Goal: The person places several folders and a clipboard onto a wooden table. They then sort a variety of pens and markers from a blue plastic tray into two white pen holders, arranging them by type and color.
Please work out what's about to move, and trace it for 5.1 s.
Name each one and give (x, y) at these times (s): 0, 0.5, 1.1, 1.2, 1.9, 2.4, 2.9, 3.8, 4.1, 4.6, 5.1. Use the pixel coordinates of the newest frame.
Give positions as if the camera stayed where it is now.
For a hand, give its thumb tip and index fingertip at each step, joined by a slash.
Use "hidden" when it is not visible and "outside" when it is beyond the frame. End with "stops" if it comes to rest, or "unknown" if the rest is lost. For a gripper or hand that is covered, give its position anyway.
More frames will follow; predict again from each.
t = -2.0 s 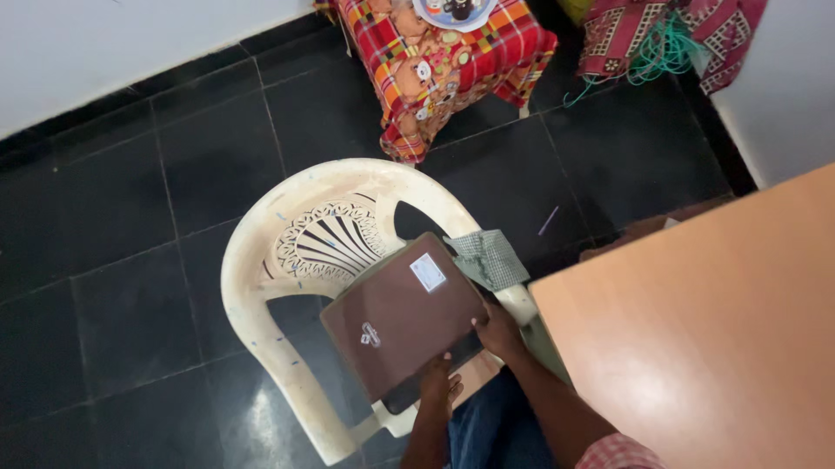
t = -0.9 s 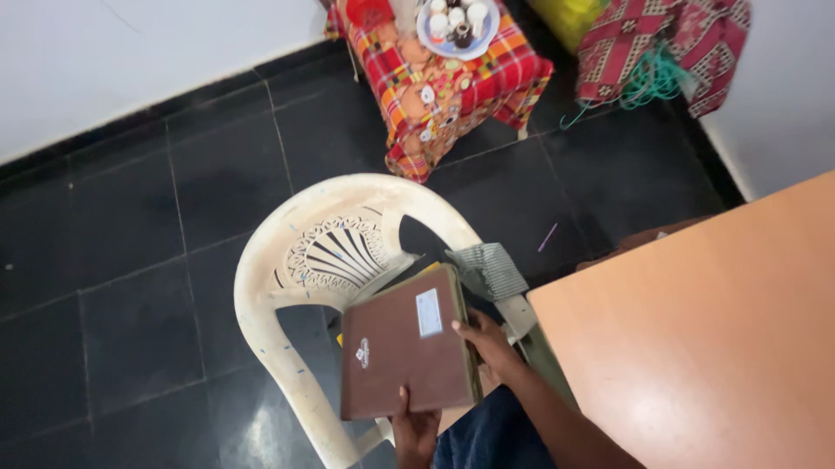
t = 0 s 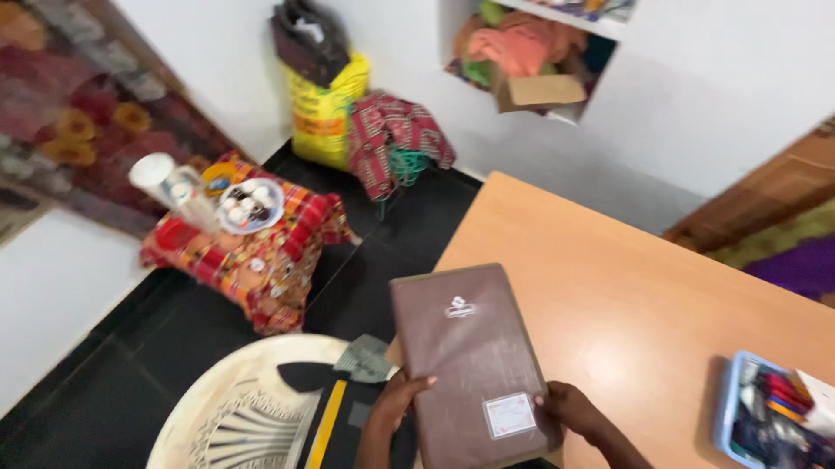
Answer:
brown folder: (472, 367) (512, 330) (509, 318) (510, 310) (513, 277) (514, 275) (514, 274) (514, 269) (513, 269) (515, 254) (515, 254)
left hand: (432, 381)/(426, 366) (478, 332)/(464, 319) (485, 371)/(457, 321) (483, 362)/(456, 312) (473, 314)/(453, 267) (470, 313)/(449, 266) (472, 312)/(450, 265) (472, 310)/(452, 264) (472, 308)/(450, 266) (499, 379)/(488, 348) (470, 447)/(453, 411)
right hand: (536, 398)/(534, 400) (566, 404)/(584, 370) (539, 415)/(557, 365) (536, 404)/(556, 354) (516, 358)/(539, 320) (516, 354)/(535, 314) (518, 354)/(536, 316) (518, 355)/(539, 316) (520, 354)/(539, 315) (511, 372)/(517, 334) (469, 426)/(448, 399)

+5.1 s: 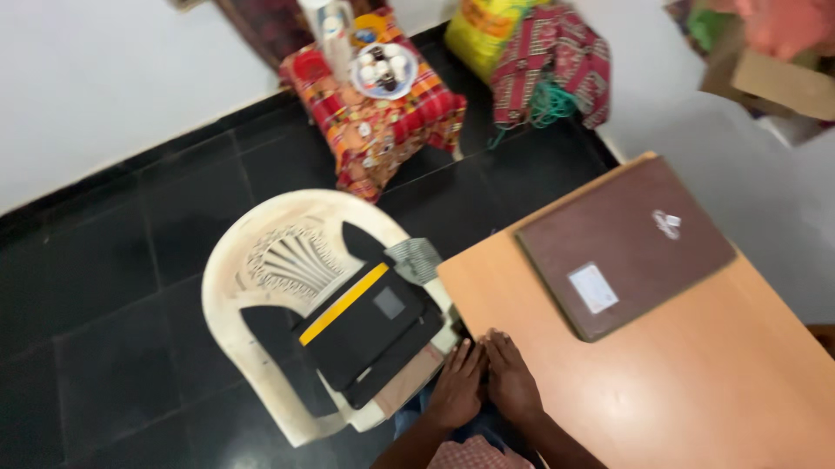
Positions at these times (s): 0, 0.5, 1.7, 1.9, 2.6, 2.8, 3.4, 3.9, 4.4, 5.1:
black folder with yellow stripe: (367, 327) (355, 317) (355, 331) (344, 334) (445, 299) (529, 307) (605, 270) (605, 265) (605, 264) (597, 264)
left hand: (484, 385)/(484, 349) (371, 366)/(365, 364) (317, 348)/(308, 357) (309, 342)/(296, 348) (383, 250)/(404, 237) (488, 277)/(492, 260) (591, 225)/(590, 208) (599, 222)/(593, 203) (587, 220)/(583, 205) (577, 233)/(571, 208)
right hand: (493, 369)/(487, 337) (423, 340)/(427, 329) (401, 306)/(424, 292) (392, 318)/(408, 295) (491, 322)/(485, 312) (580, 333)/(567, 330) (677, 295)/(674, 294) (676, 290)/(683, 284) (674, 298)/(702, 297) (656, 303)/(686, 306)

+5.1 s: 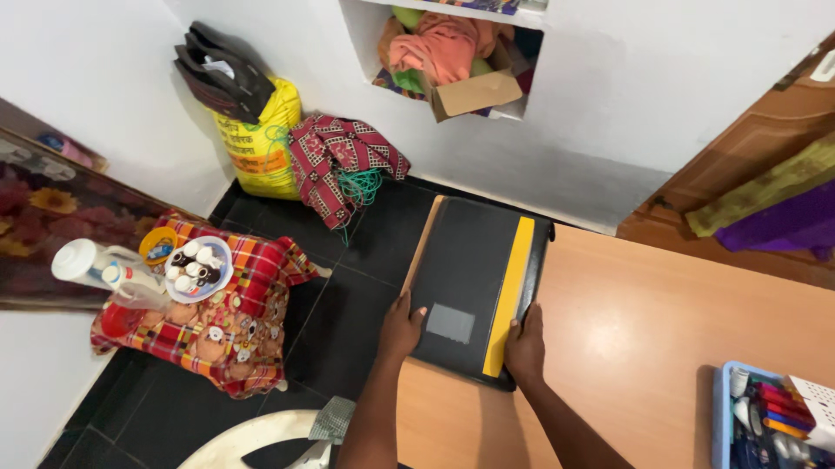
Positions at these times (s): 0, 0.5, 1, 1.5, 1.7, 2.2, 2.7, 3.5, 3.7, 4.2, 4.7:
black folder with grey stripe: outside outside outside outside outside outside outside outside outside (356, 406) (456, 347)
left hand: (423, 308)/(405, 289) (394, 375)/(379, 346) outside outside outside outside outside outside outside outside/(307, 453) (402, 343)/(396, 329)
right hand: (517, 317)/(538, 300) (460, 370)/(468, 343) (362, 456)/(360, 421) outside outside/(360, 468) outside/(356, 443) outside/(369, 466) outside outside (464, 404)/(440, 401) (504, 371)/(502, 357)

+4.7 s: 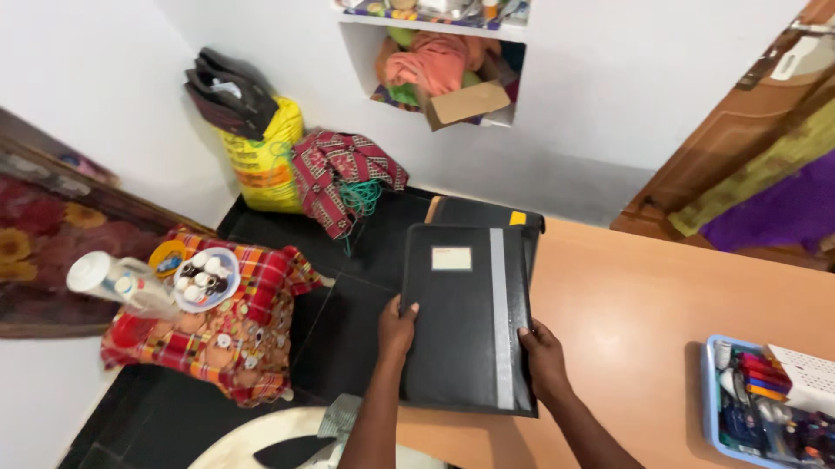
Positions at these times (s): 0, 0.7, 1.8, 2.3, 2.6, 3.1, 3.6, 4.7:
black folder with grey stripe: (470, 318) (474, 294) (472, 291) (481, 274) (476, 266) (500, 267) stops
left hand: (419, 306)/(412, 296) (433, 268)/(417, 256) (424, 295)/(408, 284) (404, 327)/(396, 316) (380, 352)/(370, 336) outside outside outside
right hand: (521, 329)/(518, 318) (522, 307)/(525, 297) (512, 307)/(530, 287) (509, 313)/(522, 301) (490, 329)/(515, 307) outside/(373, 464) outside/(425, 457) outside

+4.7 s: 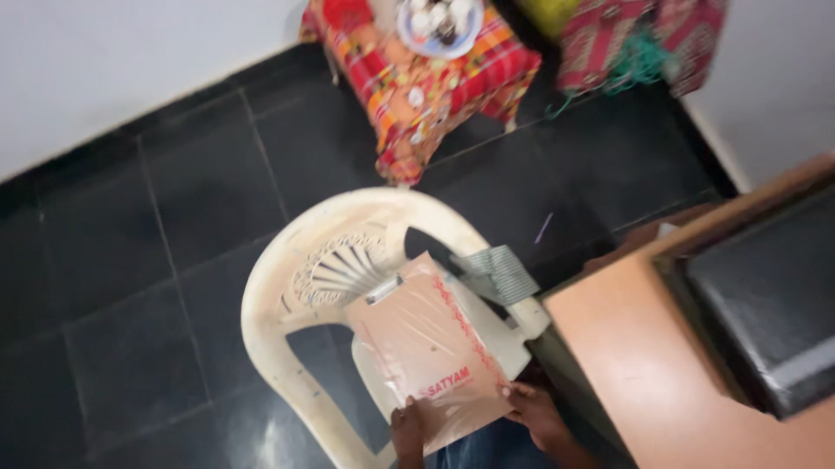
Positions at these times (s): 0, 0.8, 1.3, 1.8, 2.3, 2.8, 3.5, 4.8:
brown Satyam clipboard: (431, 352) (788, 373) outside outside outside outside stops
left hand: (415, 392)/(416, 394) (661, 354)/(647, 331) (811, 319)/(800, 299) (812, 300)/(802, 270) (803, 338)/(803, 284) outside outside outside
right hand: (505, 388)/(496, 387) outside/(744, 467) outside/(817, 465) outside outside outside outside outside

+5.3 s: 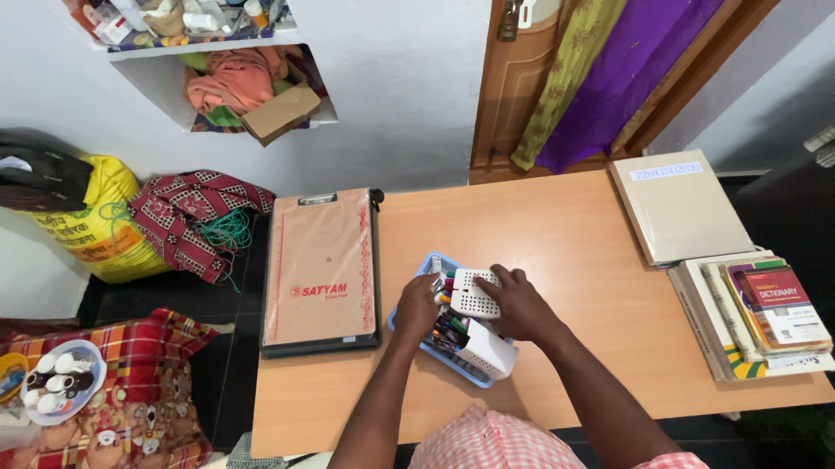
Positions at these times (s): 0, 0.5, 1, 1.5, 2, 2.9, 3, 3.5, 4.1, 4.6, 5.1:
white perforated pen holder: (478, 294) (511, 299) (548, 302) (563, 291) (574, 293) stops
white perforated pen holder: (487, 350) (487, 350) (487, 350) (487, 350) (494, 342) (488, 301) (494, 297) (545, 283) (611, 296) (574, 366) (555, 382)
left hand: (428, 290)/(437, 274) (453, 292)/(459, 280) (515, 309)/(524, 264) (522, 340)/(533, 285) (480, 361)/(493, 324) (472, 351)/(453, 290) (473, 346)/(456, 292) (451, 336)/(469, 304) (460, 369)/(470, 313) (465, 373)/(472, 315) (460, 374)/(460, 320)
right hand: (488, 325)/(477, 280) (538, 313)/(510, 283) (566, 339)/(547, 282) (567, 319)/(573, 283) (576, 320)/(619, 294) (491, 317)/(508, 288) (497, 311)/(518, 282) (551, 296)/(567, 276) (646, 301)/(621, 287) (598, 343)/(581, 368) (593, 328)/(592, 361)

